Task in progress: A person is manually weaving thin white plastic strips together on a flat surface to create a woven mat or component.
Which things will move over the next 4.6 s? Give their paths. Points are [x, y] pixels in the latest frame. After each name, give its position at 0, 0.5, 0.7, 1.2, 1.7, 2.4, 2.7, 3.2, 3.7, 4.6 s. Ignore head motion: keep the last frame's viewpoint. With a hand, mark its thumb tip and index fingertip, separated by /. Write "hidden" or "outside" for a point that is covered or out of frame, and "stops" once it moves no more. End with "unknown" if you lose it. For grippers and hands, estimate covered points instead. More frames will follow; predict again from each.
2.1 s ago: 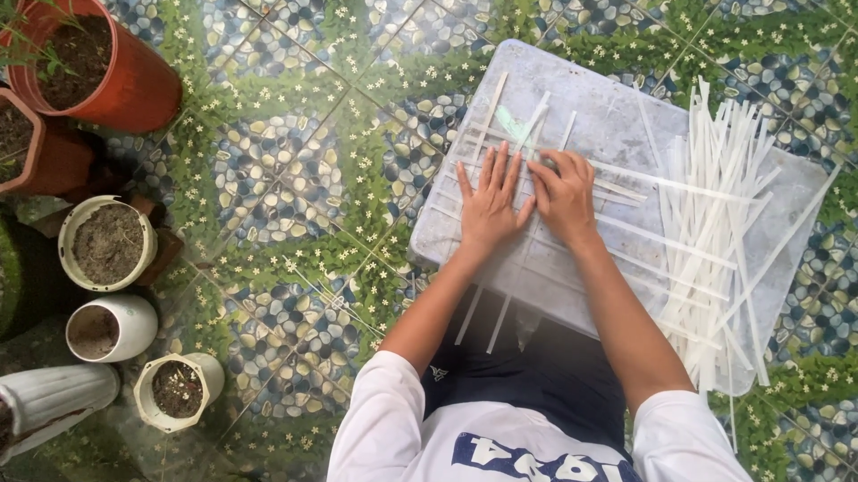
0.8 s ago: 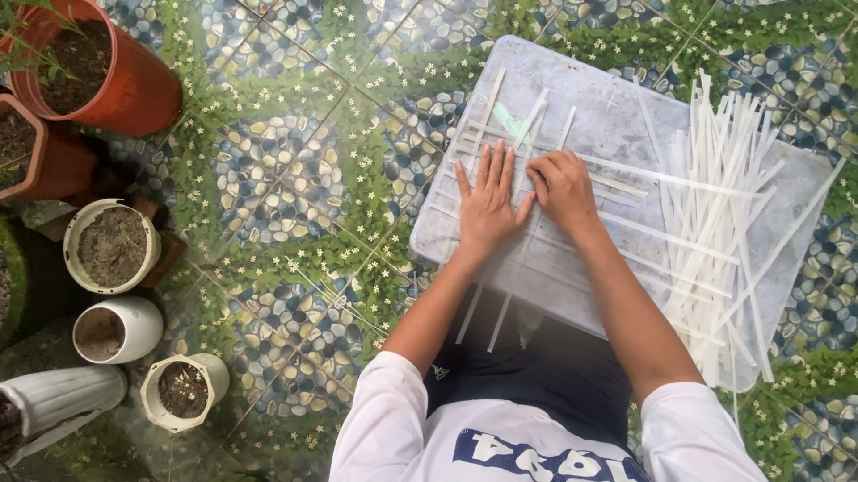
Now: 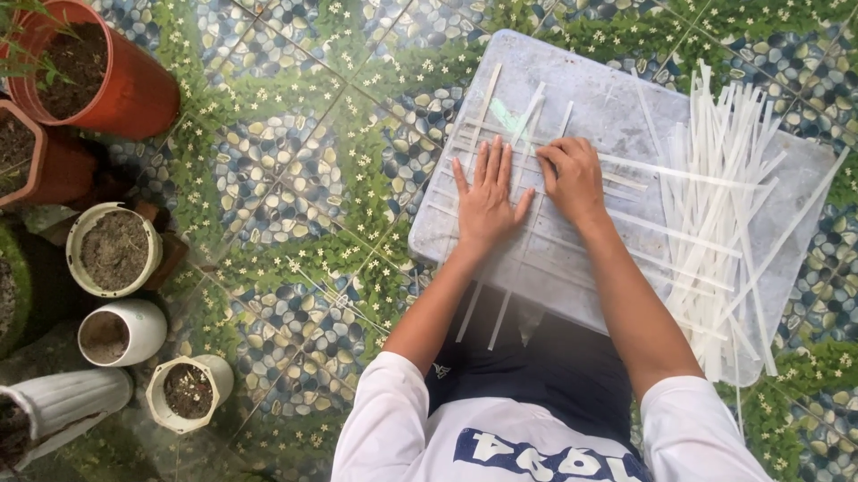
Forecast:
left hand: [534, 189]/[509, 147] [534, 189]/[507, 146] [534, 189]/[507, 146] [526, 196]/[503, 146] [499, 172]/[475, 122] [447, 136]/[455, 112] [451, 137]/[459, 112] [448, 134]/[458, 112] [464, 153]/[457, 113] [484, 167]/[485, 131]
right hand: [541, 157]/[538, 155] [541, 157]/[537, 156] [529, 152]/[529, 136] [516, 147]/[517, 134] [514, 147]/[509, 133] [519, 149]/[514, 134] [516, 152]/[514, 134] [492, 182]/[510, 131] [484, 219]/[502, 139] [479, 232]/[501, 144]

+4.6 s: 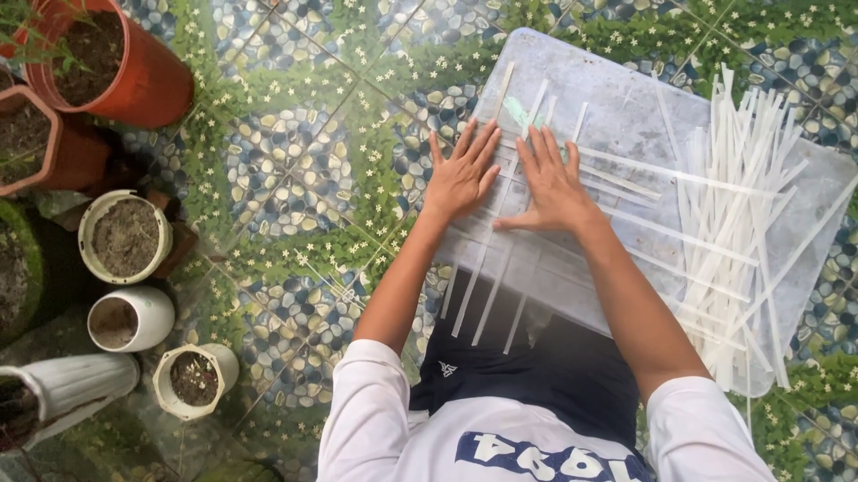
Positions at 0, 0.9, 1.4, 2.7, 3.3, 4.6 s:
right hand: [493, 232]/[518, 143] [494, 227]/[520, 134] [515, 238]/[539, 146] [509, 231]/[539, 136] [546, 234]/[571, 154] [534, 231]/[556, 153]

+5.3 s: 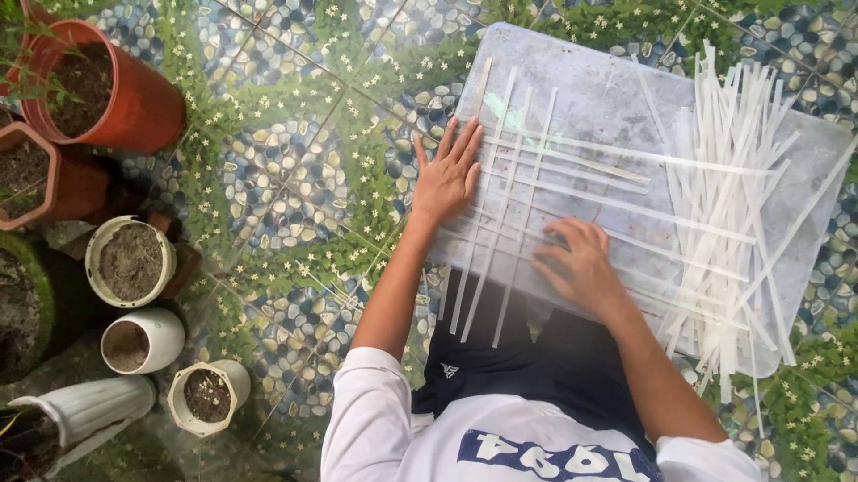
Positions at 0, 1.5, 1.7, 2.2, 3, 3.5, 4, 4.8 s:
right hand: [537, 267]/[537, 257] [564, 205]/[567, 203] [545, 231]/[550, 224] [545, 225]/[547, 221] [548, 221]/[549, 218] [546, 218]/[546, 213] [533, 238]/[536, 233] [529, 259]/[530, 252]

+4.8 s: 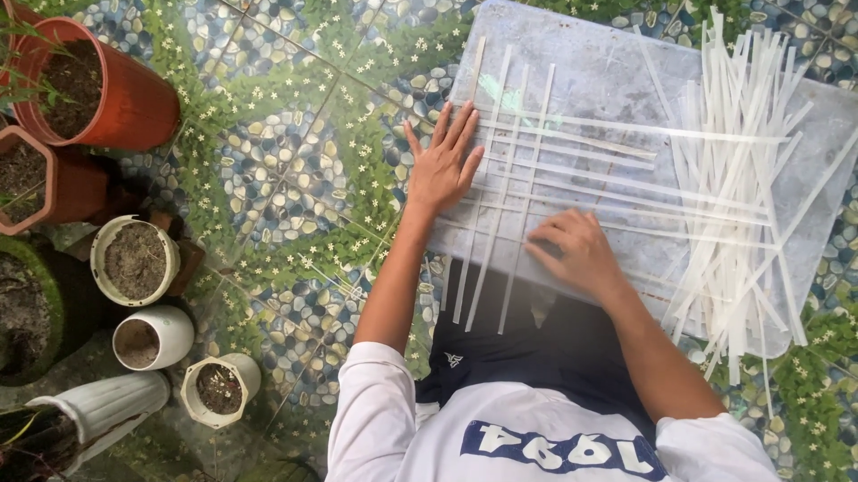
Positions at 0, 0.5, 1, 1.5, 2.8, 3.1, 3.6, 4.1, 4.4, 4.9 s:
left hand: [484, 148]/[480, 112] [481, 147]/[480, 112] [479, 146]/[481, 111] [482, 162]/[480, 121] [529, 182]/[523, 141] [528, 183]/[522, 142] [519, 179]/[520, 139] stops
right hand: [530, 245]/[531, 238] [530, 234]/[534, 230] [532, 239]/[535, 227] [628, 248]/[632, 238] [700, 282]/[715, 270] [715, 268]/[725, 261] [560, 225]/[556, 208] [526, 216]/[526, 196] [519, 215]/[525, 185] [518, 215]/[525, 184]

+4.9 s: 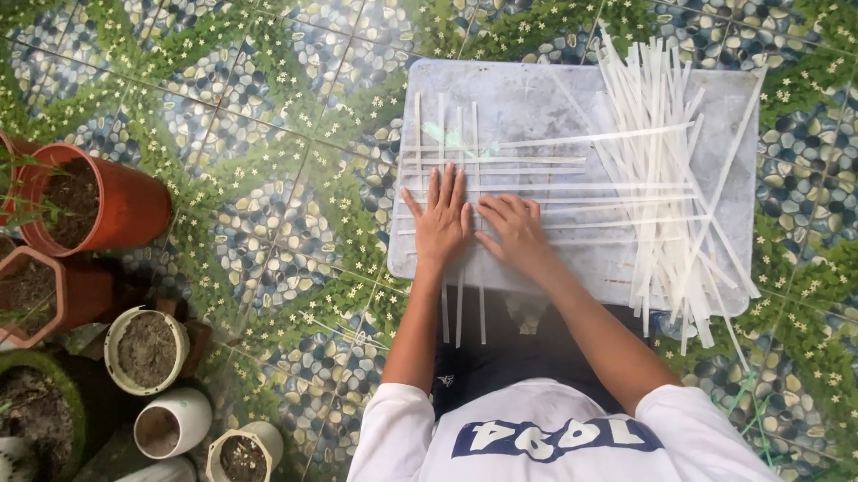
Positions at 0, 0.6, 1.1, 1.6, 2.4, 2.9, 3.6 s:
single white plastic strip: [728, 163] [728, 163] [728, 163] [728, 163] [728, 163] [710, 190] [729, 203]
left hand: [469, 204]/[464, 170] [423, 179]/[406, 145] [422, 192]/[409, 163] [450, 181]/[437, 141] [475, 196]/[459, 158] stops
right hand: [478, 237]/[477, 209] [480, 242]/[479, 212] [475, 237]/[471, 209] [638, 201]/[651, 178] [716, 165]/[726, 153] [706, 196]/[709, 194] [728, 211]/[733, 198]

